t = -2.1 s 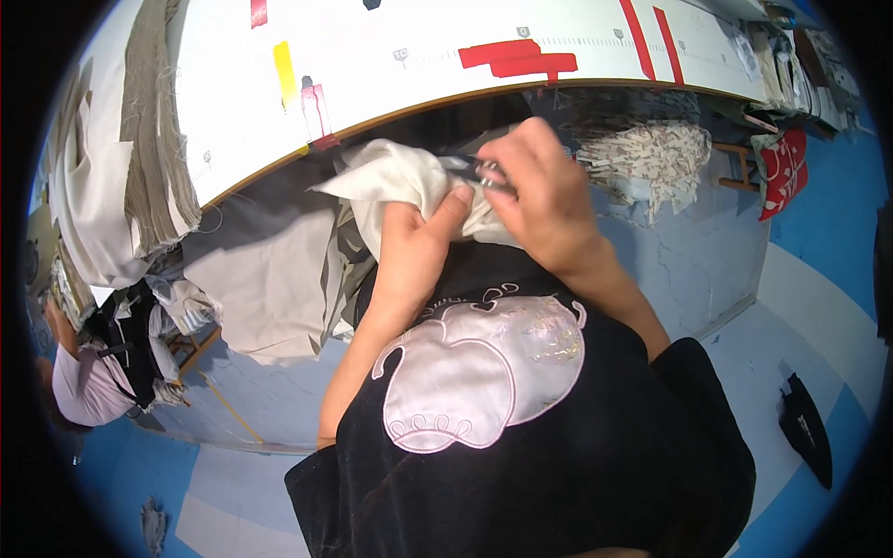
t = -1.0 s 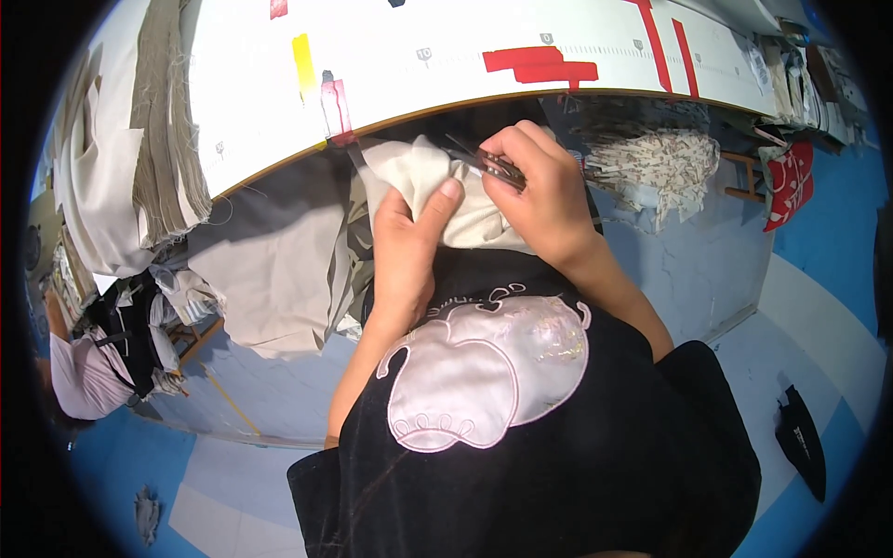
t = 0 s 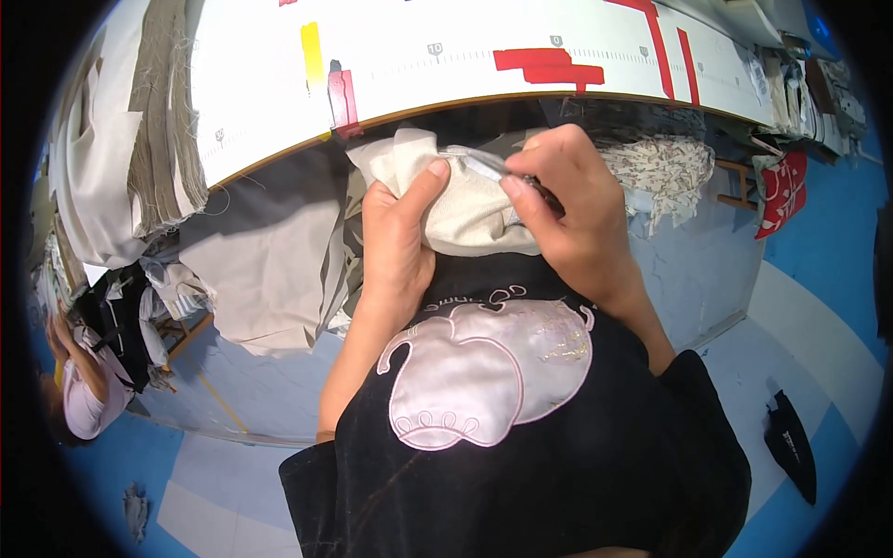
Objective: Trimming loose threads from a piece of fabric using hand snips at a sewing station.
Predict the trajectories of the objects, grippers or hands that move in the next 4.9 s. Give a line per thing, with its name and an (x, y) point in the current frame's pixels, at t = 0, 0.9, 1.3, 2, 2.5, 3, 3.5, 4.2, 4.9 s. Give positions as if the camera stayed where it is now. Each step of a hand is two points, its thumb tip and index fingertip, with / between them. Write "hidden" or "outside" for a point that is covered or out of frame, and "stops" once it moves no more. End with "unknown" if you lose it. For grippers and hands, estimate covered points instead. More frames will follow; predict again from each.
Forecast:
dark metal thread snips: (519, 180) (508, 179) (505, 177) (498, 163) (508, 162) (509, 180) stops
right hand: (517, 179)/(521, 169) (510, 187)/(515, 175) (503, 185)/(507, 173) (489, 172)/(493, 154) (492, 164)/(497, 155) (514, 184)/(511, 175) (511, 187)/(513, 175) (507, 186)/(507, 171) (501, 181)/(500, 169)

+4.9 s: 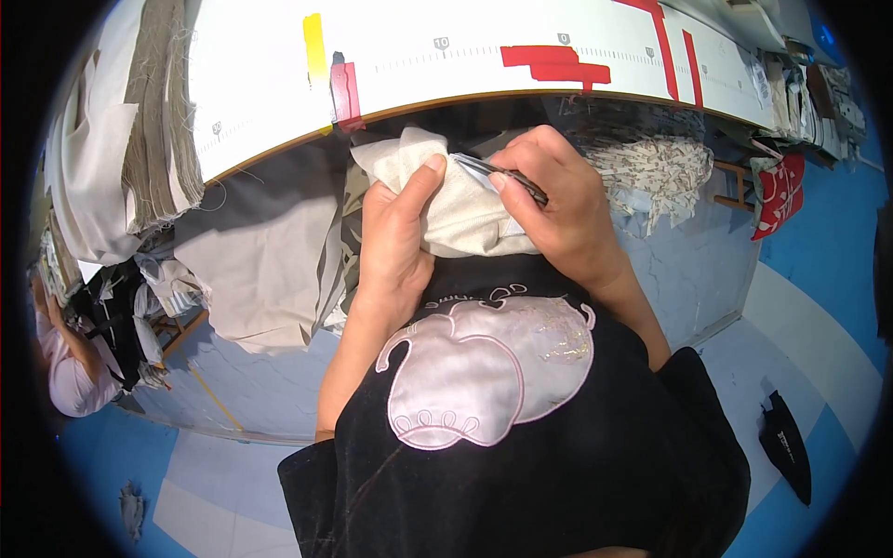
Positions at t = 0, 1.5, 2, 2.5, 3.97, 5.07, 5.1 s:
cream fabric piece with attached white strip: (446, 198) (454, 195) (459, 196) hidden (447, 190) (383, 148) (384, 147)
dark metal thread snips: (508, 176) (545, 188) (527, 175) (516, 170) (490, 130) (485, 140) (485, 139)
left hand: (437, 158)/(443, 150) (459, 164)/(457, 145) (461, 167)/(459, 149) unknown
right hand: (504, 180)/(503, 167) (519, 170)/(522, 162) (526, 183)/(523, 168) (519, 177)/(517, 165) (476, 135)/(484, 123) (470, 149)/(469, 124) (471, 148)/(472, 124)

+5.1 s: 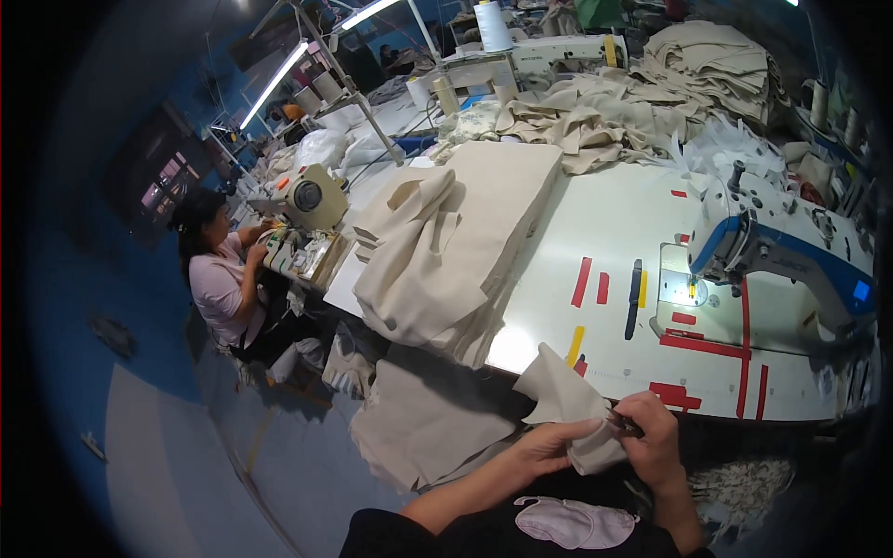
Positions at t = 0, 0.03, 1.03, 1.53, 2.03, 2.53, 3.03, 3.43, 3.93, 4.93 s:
cream fabric piece with attached white strip: (575, 409) (575, 409) (618, 419) (619, 419) (616, 420) (612, 429) (604, 428) (573, 431) (575, 434) (563, 439)
dark metal thread snips: (625, 421) (625, 421) (682, 462) (672, 453) (670, 449) (676, 453) (674, 440) (710, 441) (708, 438) (692, 445)
left hand: (589, 416)/(605, 413) (592, 418)/(608, 415) (653, 425)/(651, 409) (651, 419)/(651, 411) (650, 422)/(650, 410) (643, 439)/(641, 423) (628, 431)/(624, 416) (554, 420)/(556, 412) (534, 419)/(536, 414) (522, 434)/(532, 428)
right hand: (617, 424)/(622, 411) (617, 424)/(623, 412) (674, 456)/(678, 439) (671, 454)/(674, 438) (668, 449)/(673, 434) (661, 447)/(671, 443) (655, 442)/(662, 438) (692, 432)/(691, 440) (692, 433)/(689, 440) (679, 440)/(674, 450)

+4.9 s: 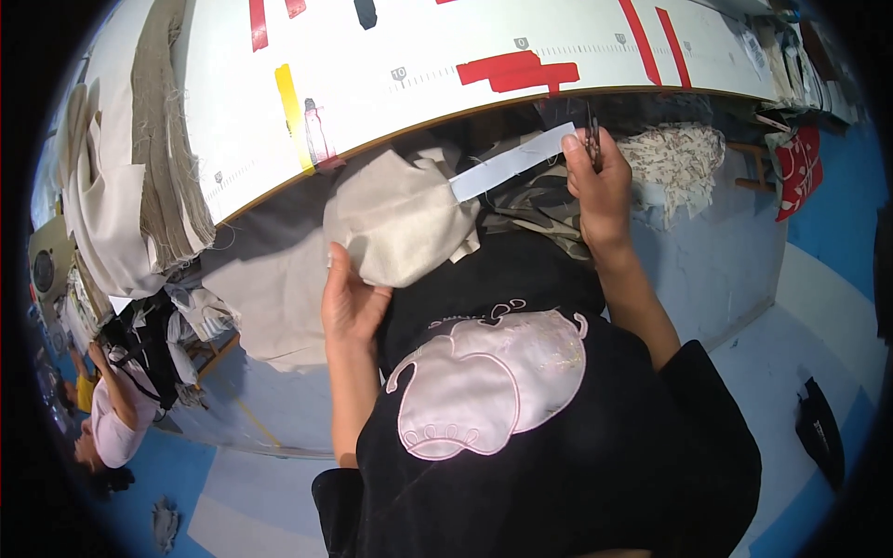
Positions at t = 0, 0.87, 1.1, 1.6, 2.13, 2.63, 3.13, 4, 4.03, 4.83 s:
cream fabric piece with attached white strip: (399, 216) (433, 190) (427, 186) (425, 178) (442, 183) (441, 179) (440, 186) (428, 182) (426, 180) (425, 167)
dark metal thread snips: (593, 139) (623, 268) (702, 168) (496, 220) (532, 183) (527, 174) (521, 165) (578, 144) (577, 139) (580, 133)
left hand: (348, 245)/(359, 222) (455, 180)/(461, 173) (456, 169)/(466, 168) (472, 176)/(484, 191) (471, 170)/(483, 163) (474, 167)/(479, 154) (496, 182)/(498, 171) (489, 163)/(493, 153) (489, 162)/(494, 153) (475, 152)/(469, 140)
right hand: (567, 137)/(567, 152) (586, 253)/(597, 225) (683, 188)/(688, 154) (510, 239)/(488, 209) (543, 196)/(536, 178) (544, 198)/(544, 181) (527, 191)/(538, 159) (550, 135)/(553, 149) (550, 133)/(554, 146) (578, 141)/(573, 149)

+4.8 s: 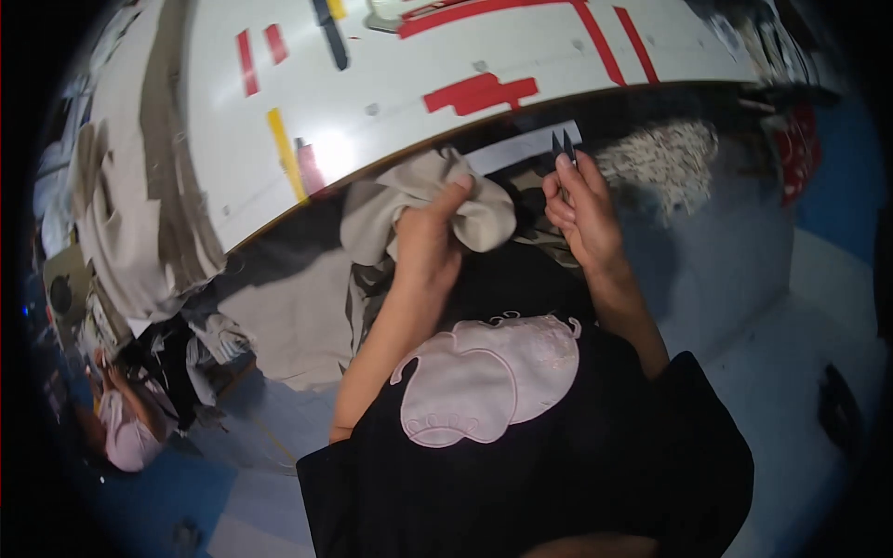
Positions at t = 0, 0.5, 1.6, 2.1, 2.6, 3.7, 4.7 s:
cream fabric piece with attached white strip: (421, 198) (430, 206) (434, 212) (438, 223) (454, 218) (480, 190) (476, 192)
dark metal thread snips: (565, 153) (488, 287) (538, 230) (530, 193) (476, 174) (547, 216) (565, 208)
left hand: (465, 181)/(461, 170) (479, 188)/(484, 198) (452, 190)/(455, 172) (431, 265)/(432, 235) (446, 229)/(422, 207) (516, 191)/(516, 194) (520, 205)/(516, 210)
right hand: (564, 161)/(560, 169) (510, 284)/(493, 269) (532, 234)/(539, 222) (508, 205)/(505, 187) (475, 198)/(458, 170) (549, 229)/(550, 206) (539, 202)/(558, 186)

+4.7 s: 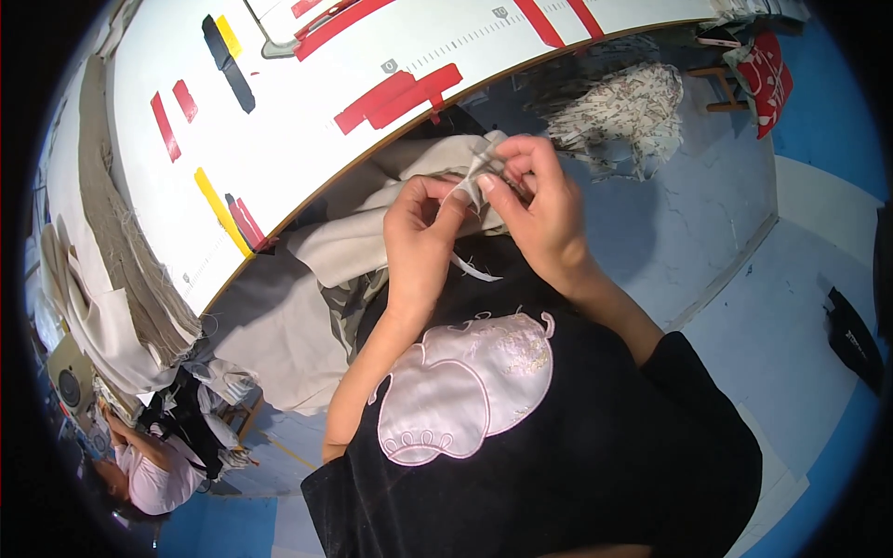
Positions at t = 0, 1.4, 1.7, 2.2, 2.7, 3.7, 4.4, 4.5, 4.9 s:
dark metal thread snips: (513, 183) (501, 189) (495, 185) (520, 170) (520, 186) (504, 190) (520, 174) (520, 191) (524, 171)
left hand: (462, 191)/(460, 196) (468, 183)/(465, 188) (476, 189)/(471, 195) (456, 189)/(453, 193) (473, 185)/(467, 189) (478, 182)/(476, 184) (483, 192)/(479, 199) (477, 194)/(473, 201) (485, 194)/(480, 190)
right hand: (483, 183)/(501, 161) (500, 203)/(502, 184) (499, 201)/(501, 179) (503, 180)/(513, 165) (494, 186)/(505, 175) (508, 205)/(512, 190) (505, 184)/(516, 165) stops

